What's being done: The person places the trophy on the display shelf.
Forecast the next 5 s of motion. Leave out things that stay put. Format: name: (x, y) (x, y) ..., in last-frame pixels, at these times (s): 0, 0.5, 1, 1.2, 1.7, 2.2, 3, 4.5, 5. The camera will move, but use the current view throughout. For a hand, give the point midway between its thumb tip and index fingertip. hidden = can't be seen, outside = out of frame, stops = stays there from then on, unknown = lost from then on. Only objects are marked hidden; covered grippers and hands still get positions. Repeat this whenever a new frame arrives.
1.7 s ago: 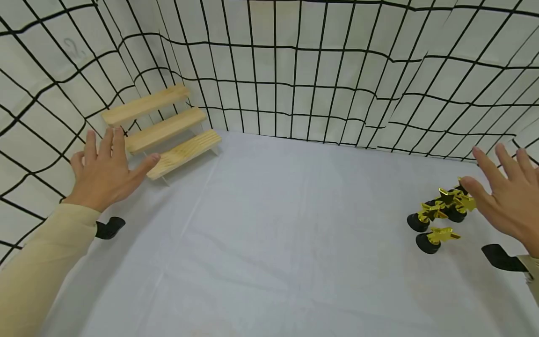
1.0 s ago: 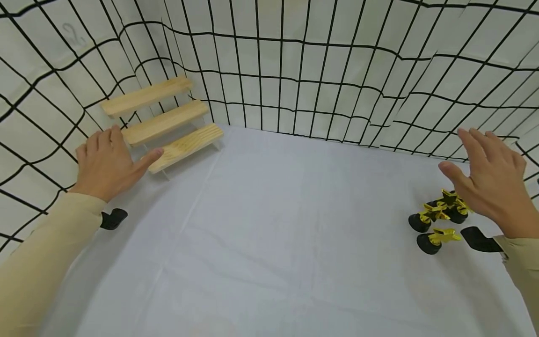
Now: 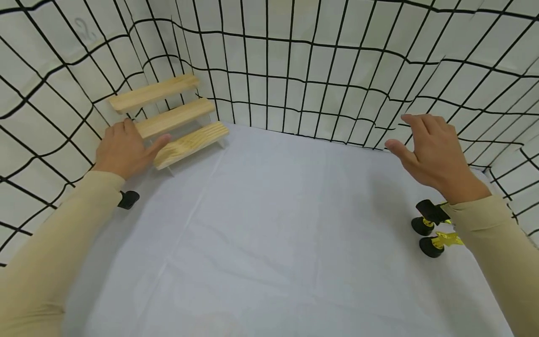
three-tier wooden display shelf: (174, 119) (174, 119) (174, 119) (175, 117) (178, 120) (190, 126) (209, 137) (241, 147) (260, 150)
left hand: (139, 131) (141, 131) (141, 134) (140, 133) (141, 137) (152, 140) (172, 148) (204, 153) (223, 154)
right hand: (382, 129) (349, 130) (325, 131) (314, 131) (288, 128) (275, 127) (245, 133) (259, 154) (278, 157)

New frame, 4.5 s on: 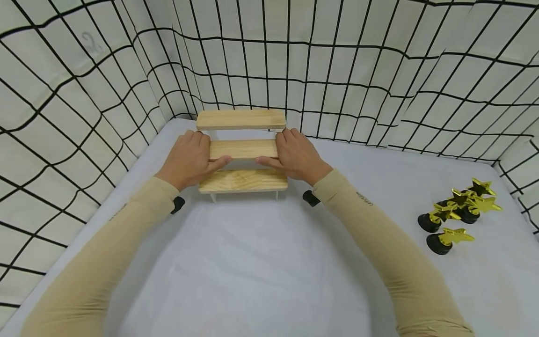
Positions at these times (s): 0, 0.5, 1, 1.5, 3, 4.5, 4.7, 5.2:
three-tier wooden display shelf: (243, 149) (261, 151) (283, 154) (303, 158) (327, 169) stops
left hand: (207, 156) (226, 156) (245, 158) (265, 163) (287, 171) stops
right hand: (261, 155) (280, 157) (301, 161) (321, 169) (343, 177) (520, 155) (533, 165) (514, 187)

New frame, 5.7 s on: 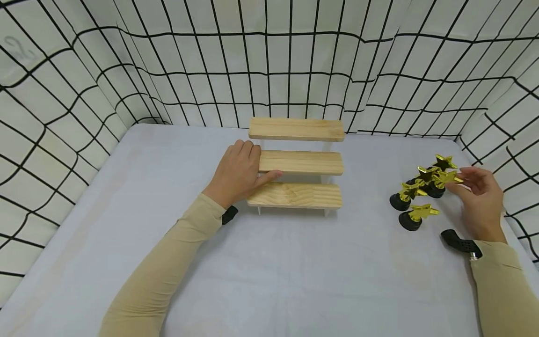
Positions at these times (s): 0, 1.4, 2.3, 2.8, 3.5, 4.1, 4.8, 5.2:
gold star trophy with black base: (441, 183) (443, 186) (443, 186) (443, 185) (447, 182) (451, 180) (462, 176) (464, 171)
right hand: (440, 178) (422, 186) (423, 187) (424, 187) (430, 182) (434, 180) (443, 178) (446, 173)

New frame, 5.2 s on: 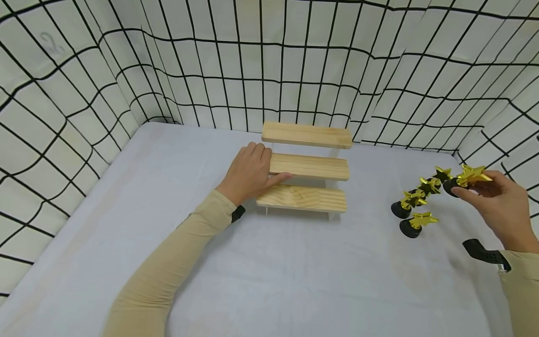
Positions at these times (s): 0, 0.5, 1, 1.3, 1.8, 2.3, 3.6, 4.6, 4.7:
gold star trophy with black base: (464, 180) (447, 176) (416, 173) (400, 173) (377, 173) (363, 172) (307, 190) (286, 190) (286, 190)
right hand: (446, 182) (430, 178) (400, 179) (386, 179) (363, 178) (350, 177) (296, 194) (275, 191) (275, 191)

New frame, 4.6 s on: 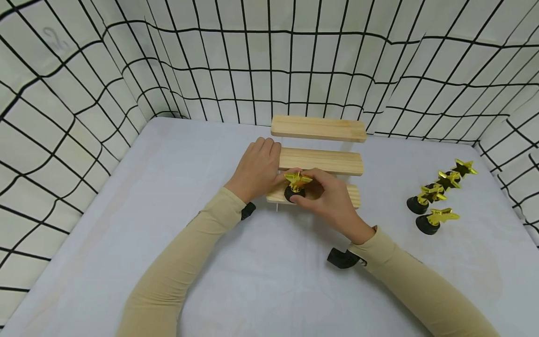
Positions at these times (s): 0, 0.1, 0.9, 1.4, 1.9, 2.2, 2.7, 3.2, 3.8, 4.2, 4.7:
right hand: (285, 188) (285, 188) (293, 188) (336, 182) (407, 163) (448, 153) (488, 155) (474, 161) (470, 167) (459, 170) (448, 171)

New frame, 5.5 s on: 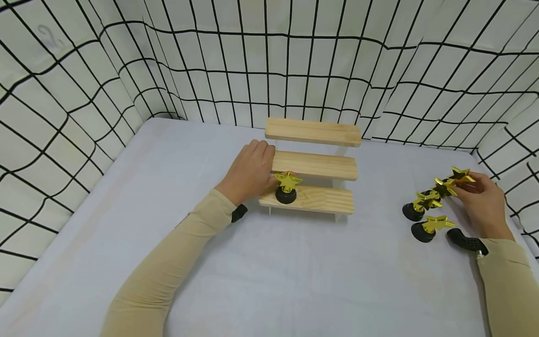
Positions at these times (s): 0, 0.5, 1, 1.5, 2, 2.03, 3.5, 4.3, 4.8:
gold star trophy with black base: (456, 179) (456, 179) (456, 180) (456, 180) (457, 180) (457, 180) (467, 162) (432, 167) (411, 172)
right hand: (444, 177) (441, 179) (442, 181) (440, 182) (441, 181) (440, 181) (449, 164) (415, 170) (394, 175)

